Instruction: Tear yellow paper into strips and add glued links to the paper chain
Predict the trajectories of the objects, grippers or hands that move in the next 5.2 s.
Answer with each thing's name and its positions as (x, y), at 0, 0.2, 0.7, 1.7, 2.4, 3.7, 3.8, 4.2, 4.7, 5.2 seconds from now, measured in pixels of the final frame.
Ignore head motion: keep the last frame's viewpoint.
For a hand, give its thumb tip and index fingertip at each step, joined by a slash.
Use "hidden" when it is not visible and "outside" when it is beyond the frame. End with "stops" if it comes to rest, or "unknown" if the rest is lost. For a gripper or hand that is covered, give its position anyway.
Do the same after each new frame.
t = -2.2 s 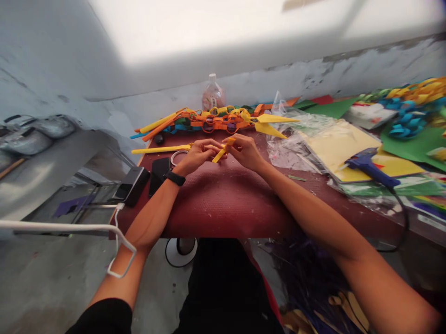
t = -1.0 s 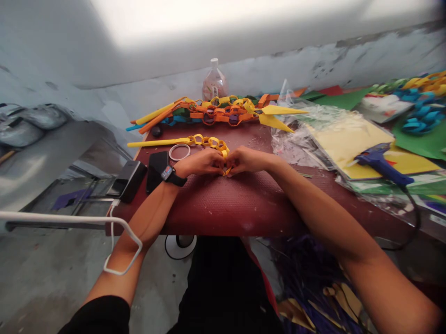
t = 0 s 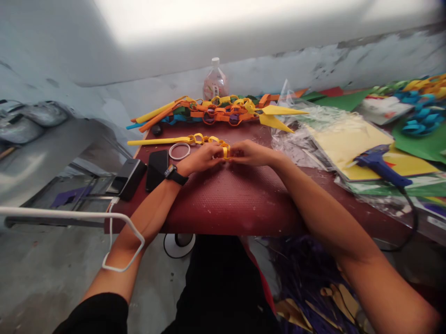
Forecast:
yellow paper strip: (226, 156) (226, 155) (227, 154) (227, 153) (228, 149) (230, 150) (229, 149) (224, 143) stops
blue hot glue gun: (377, 162) (377, 162) (377, 162) (377, 162) (377, 162) (377, 162) (377, 162) (377, 162) (377, 162) (388, 157)
left hand: (223, 159)/(220, 161) (223, 158)/(222, 159) (225, 158)/(225, 159) (226, 156)/(225, 157) (226, 153)/(227, 152) (228, 153)/(226, 155) (227, 153)/(226, 154) (226, 152)/(225, 156) (228, 154)/(226, 160) (226, 156)/(226, 161)
right hand: (228, 162)/(233, 162) (229, 162)/(230, 161) (228, 160)/(227, 162) (228, 157)/(228, 159) (229, 151)/(232, 156) (230, 153)/(236, 157) (230, 153)/(237, 157) (242, 144)/(244, 144) (367, 167)/(378, 164) (368, 173)/(400, 166)

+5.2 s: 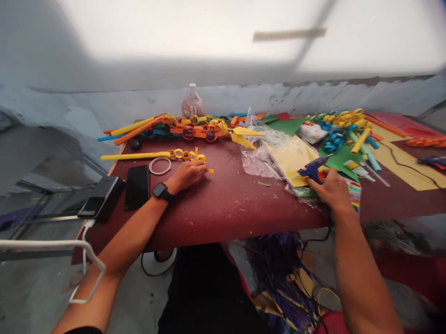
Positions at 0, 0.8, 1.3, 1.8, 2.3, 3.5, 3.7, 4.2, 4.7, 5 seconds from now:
blue hot glue gun: (314, 170) (242, 158) (234, 168) (234, 168) (233, 171) (238, 167) (238, 168) stops
right hand: (307, 180)/(323, 175) (241, 169)/(241, 168) (233, 175)/(238, 176) (232, 176)/(237, 176) (231, 179)/(239, 178) (236, 174)/(243, 176) (235, 175)/(240, 176) (233, 178)/(239, 178) stops

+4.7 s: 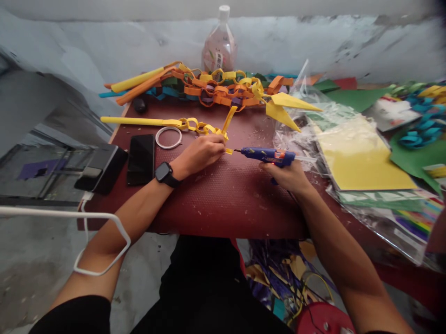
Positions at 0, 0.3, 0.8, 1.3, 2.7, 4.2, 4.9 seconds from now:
yellow paper strip: (226, 129) (226, 129) (227, 127) (226, 127) (232, 163) (233, 155) (233, 153)
blue hot glue gun: (269, 158) (268, 158) (265, 160) (274, 150) (256, 160) stops
left hand: (224, 150)/(224, 156) (224, 149)/(223, 156) (226, 149)/(225, 157) (224, 148)/(222, 156) (224, 163)/(223, 170) (229, 158)/(228, 157) (235, 161)/(233, 150)
right hand: (259, 164)/(271, 167) (258, 166)/(271, 169) (257, 168)/(267, 171) (266, 156)/(276, 161) (240, 168)/(234, 175) (240, 156)/(237, 161) (239, 155)/(237, 159)

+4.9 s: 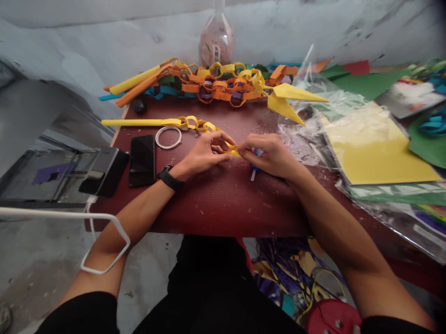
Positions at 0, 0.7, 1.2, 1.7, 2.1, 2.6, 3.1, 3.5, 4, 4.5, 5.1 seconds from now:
left hand: (236, 158)/(233, 147) (234, 156)/(236, 153) (231, 155)/(236, 149) (231, 153)/(235, 148) (232, 154)/(236, 147) (228, 152)/(231, 152) (228, 152)/(231, 152) (226, 151)/(229, 154) (230, 150)/(230, 150) (231, 147)/(230, 146) (233, 152)/(236, 149)
right hand: (241, 152)/(238, 157) (240, 154)/(237, 158) (238, 153)/(235, 159) (238, 153)/(232, 156) (239, 151)/(235, 155) (239, 152)/(233, 155) (239, 152)/(233, 157) (238, 152)/(233, 155) (240, 151)/(237, 154) (239, 151)/(234, 146) (237, 152)/(235, 153)

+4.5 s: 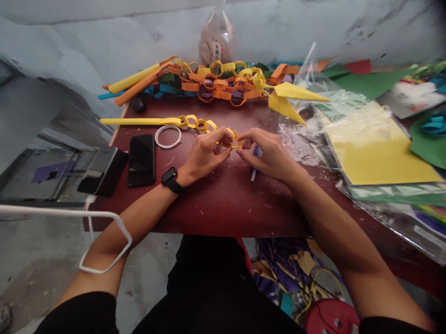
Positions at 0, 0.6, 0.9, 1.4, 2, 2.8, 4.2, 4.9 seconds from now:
right hand: (239, 151)/(235, 145) (237, 152)/(235, 152) (237, 154)/(234, 153) (235, 155)/(234, 149) (239, 146)/(233, 139) (236, 148)/(232, 146) (247, 135)/(250, 142) (238, 140)/(241, 148)

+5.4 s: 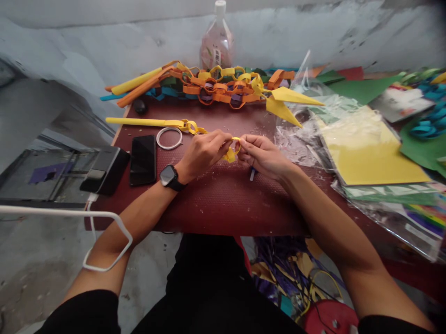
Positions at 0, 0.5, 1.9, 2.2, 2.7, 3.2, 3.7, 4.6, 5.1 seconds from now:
yellow paper chain with rolled handle: (191, 126) (191, 127) (201, 133) (193, 128) (190, 123) (189, 121) (186, 119) (189, 119) (198, 120)
yellow paper strip: (233, 148) (233, 148) (254, 131) (258, 130) (260, 124) (258, 116) (253, 117) (255, 121) (255, 121)
left hand: (229, 143)/(231, 143) (232, 143)/(231, 140) (194, 129)/(197, 125) (176, 123)/(178, 118) (171, 120)/(176, 120) (171, 123)/(173, 120) (161, 121)/(170, 117) (176, 116)/(184, 104) (192, 125)/(203, 112)
right hand: (238, 140)/(243, 151) (238, 140)/(241, 149) (253, 137)/(249, 136) (258, 133)/(255, 135) (262, 128)/(258, 131) (264, 120)/(260, 123) (262, 121)/(258, 123) (264, 124)/(255, 127) (264, 124)/(255, 127)

